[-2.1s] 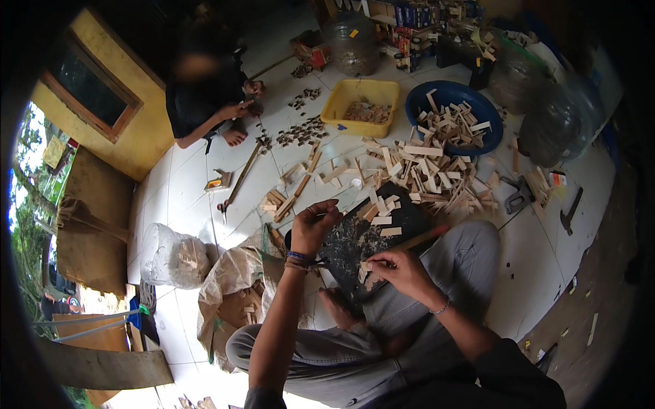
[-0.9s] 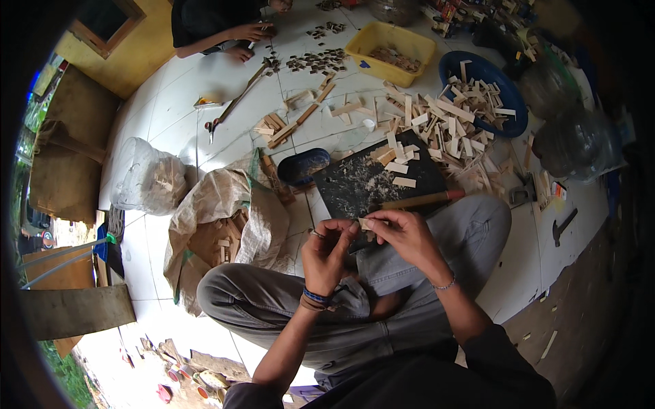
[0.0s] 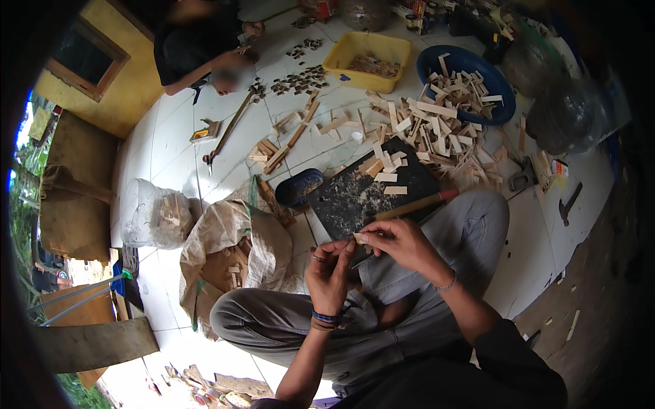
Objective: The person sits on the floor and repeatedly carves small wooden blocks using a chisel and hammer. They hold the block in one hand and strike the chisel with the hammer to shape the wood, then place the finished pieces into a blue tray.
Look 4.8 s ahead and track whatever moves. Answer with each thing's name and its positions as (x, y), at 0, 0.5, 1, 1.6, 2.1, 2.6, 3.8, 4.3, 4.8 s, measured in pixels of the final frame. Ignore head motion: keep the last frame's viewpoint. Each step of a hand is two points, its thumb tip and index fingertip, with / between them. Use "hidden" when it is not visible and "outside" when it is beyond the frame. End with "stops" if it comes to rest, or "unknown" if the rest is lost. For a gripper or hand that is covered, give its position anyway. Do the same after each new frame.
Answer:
wooden-handled hammer with red grip: (411, 207) (411, 207) (411, 207) (411, 207) (411, 207) (411, 207) (409, 207) (408, 225) (409, 232)
left hand: (349, 249)/(345, 244) (346, 244)/(343, 238) (346, 244)/(343, 240) (348, 241)/(343, 239) (344, 243)/(346, 238) (344, 245)/(350, 237) (354, 244)/(340, 235) stops
right hand: (364, 239)/(362, 235) (362, 239)/(362, 232) (362, 239)/(363, 233) (361, 239)/(362, 235) (361, 239)/(362, 236) (361, 237)/(362, 235) (429, 242)/(423, 218) (426, 261)/(411, 231) (430, 262)/(413, 233)

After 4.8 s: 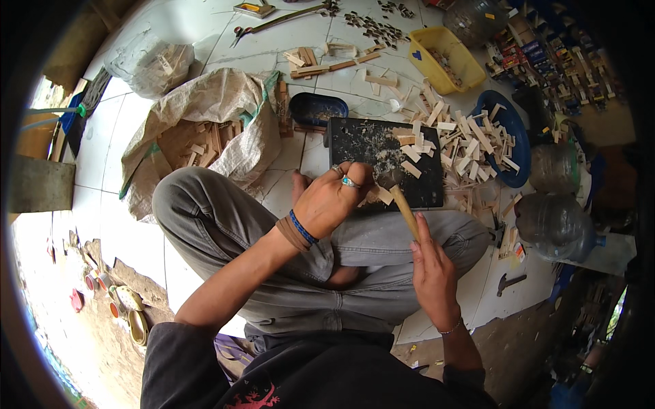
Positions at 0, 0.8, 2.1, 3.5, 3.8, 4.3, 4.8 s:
wooden-handled hammer with red grip: (405, 211) (401, 180) (401, 173) (395, 156) stops
left hand: (359, 190)/(363, 173) (367, 193)/(364, 174) (372, 204)/(378, 191) (370, 192)/(379, 183) stops
right hand: (415, 248)/(421, 213) (388, 194)/(386, 204) (389, 192)/(390, 200) (387, 177)/(385, 179) stops

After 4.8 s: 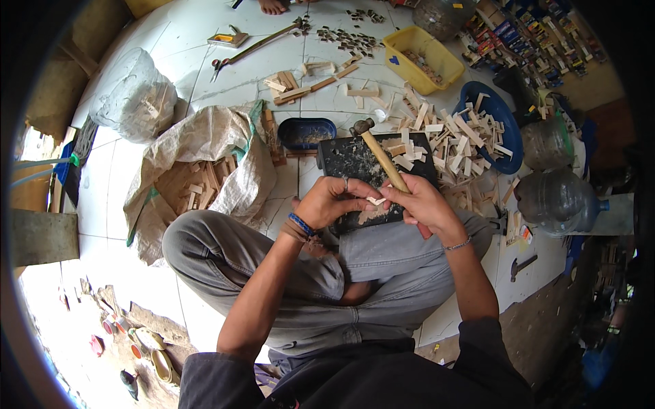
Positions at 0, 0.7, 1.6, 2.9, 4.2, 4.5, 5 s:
wooden-handled hammer with red grip: (387, 166) (386, 166) (383, 167) (420, 229) (414, 225) (410, 226) (408, 221)
small joined wooden block piece: (376, 201) (375, 202) (372, 200) (377, 192) (378, 197) (377, 190) (381, 187)
left hand: (369, 207)/(377, 198) (370, 209)/(376, 199) (362, 208)/(364, 203) (368, 208)/(371, 201) (371, 210)/(378, 184) (371, 206)/(373, 176) (374, 204)/(369, 177)
right hand: (385, 188)/(383, 192) (383, 190)/(382, 191) (373, 190)/(376, 197) (423, 254)/(432, 227) (422, 252)/(425, 222) stops

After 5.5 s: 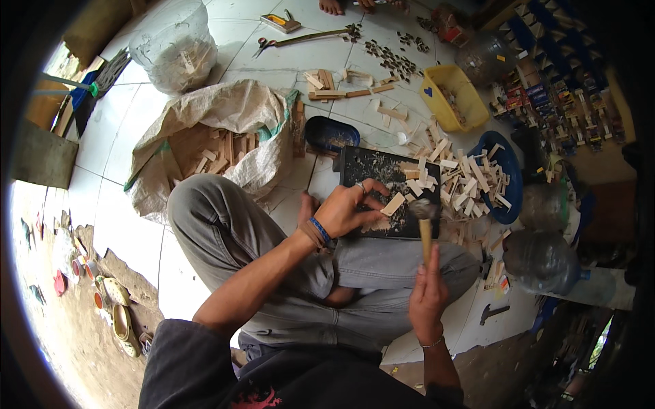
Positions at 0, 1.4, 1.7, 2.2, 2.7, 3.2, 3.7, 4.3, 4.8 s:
wooden-handled hammer with red grip: (426, 240) (446, 229) (392, 236) (402, 247) stops
small joined wooden block piece: (393, 204) (385, 200) (370, 186) (360, 188) (362, 185) (365, 182) (385, 197) (391, 206) (400, 210)
left hand: (382, 217)/(383, 195) (372, 213)/(373, 199) (362, 202)/(353, 183) (345, 192)/(343, 178) (357, 204)/(373, 175) (353, 183)/(363, 159) (378, 206)/(388, 191) (379, 217)/(384, 199) (390, 221)/(396, 204)
right hand: (421, 271)/(435, 245) (429, 254)/(448, 230) (396, 255)/(401, 235) (359, 225)/(377, 207) (366, 194)/(384, 173) (404, 208)/(412, 205) (413, 207)/(413, 193) (406, 208)/(409, 191) (412, 210)/(416, 193)

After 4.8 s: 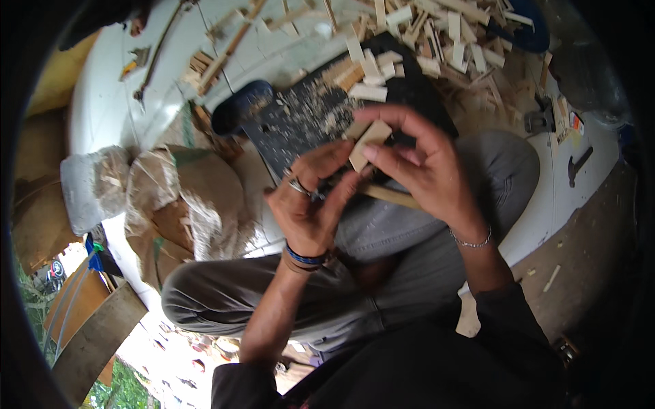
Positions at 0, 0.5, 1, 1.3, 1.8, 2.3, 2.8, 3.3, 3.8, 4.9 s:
small joined wooden block piece: (357, 158) (368, 158) (379, 160) (380, 157) (382, 153) (391, 148) (389, 149) (387, 149) (368, 144) (355, 140)
flat pale wooden strip: (374, 139) (381, 136) (393, 138) (394, 138) (396, 135) (403, 133) (401, 133) (398, 133) (384, 126) (370, 120)
left hand: (359, 177)/(345, 153) (370, 176)/(361, 146) (375, 177)/(366, 150) (377, 173)/(367, 148) (377, 171)/(368, 145) (383, 171)/(370, 146) (382, 170)/(372, 146) (382, 168)/(372, 146) (324, 152)/(311, 108) (320, 104)/(321, 85)
right hand: (371, 149)/(361, 116) (377, 143)/(372, 130) (387, 143)/(384, 127) (389, 141)/(388, 126) (393, 137)/(391, 123) (407, 134)/(402, 121) (402, 135)/(397, 119) (398, 133)/(393, 119) (373, 135)/(371, 122) (358, 133)/(361, 121)

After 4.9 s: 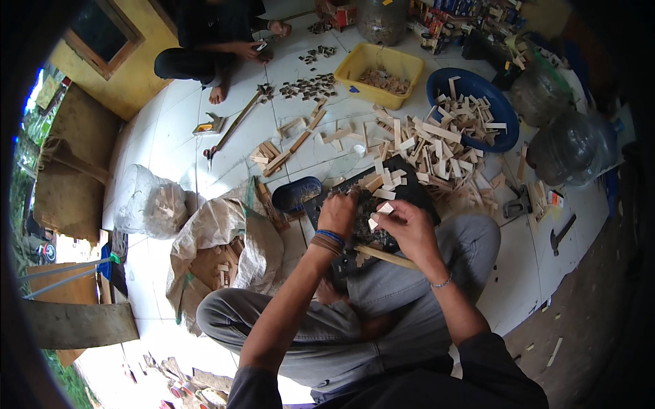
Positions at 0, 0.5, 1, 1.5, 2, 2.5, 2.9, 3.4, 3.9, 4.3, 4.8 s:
small joined wooden block piece: (374, 222) (374, 221) (377, 222) (384, 221) (394, 217) (410, 202) (399, 213) (386, 220) (381, 221) stops
flat pale wooden strip: (384, 210) (385, 209) (388, 209) (395, 209) (405, 206) (419, 191) (408, 202) (397, 208) (393, 209) (390, 209) (388, 209)
left hand: (353, 201)/(355, 188) (345, 206)/(344, 194) (347, 211)/(346, 204) (353, 216)/(350, 211) (372, 211)/(368, 212) (385, 210)/(379, 205) (369, 205)/(369, 186) (346, 204)/(354, 197) (351, 208)/(354, 202) (365, 216)/(365, 207) (367, 221)/(365, 214)
right hand: (376, 217)/(379, 211) (376, 217)/(378, 211) (379, 216)/(382, 211) (386, 215)/(387, 209) (398, 210)/(399, 204) (410, 197)/(413, 190) (402, 206)/(404, 201) (389, 213)/(391, 207) (384, 214)/(385, 209) stops

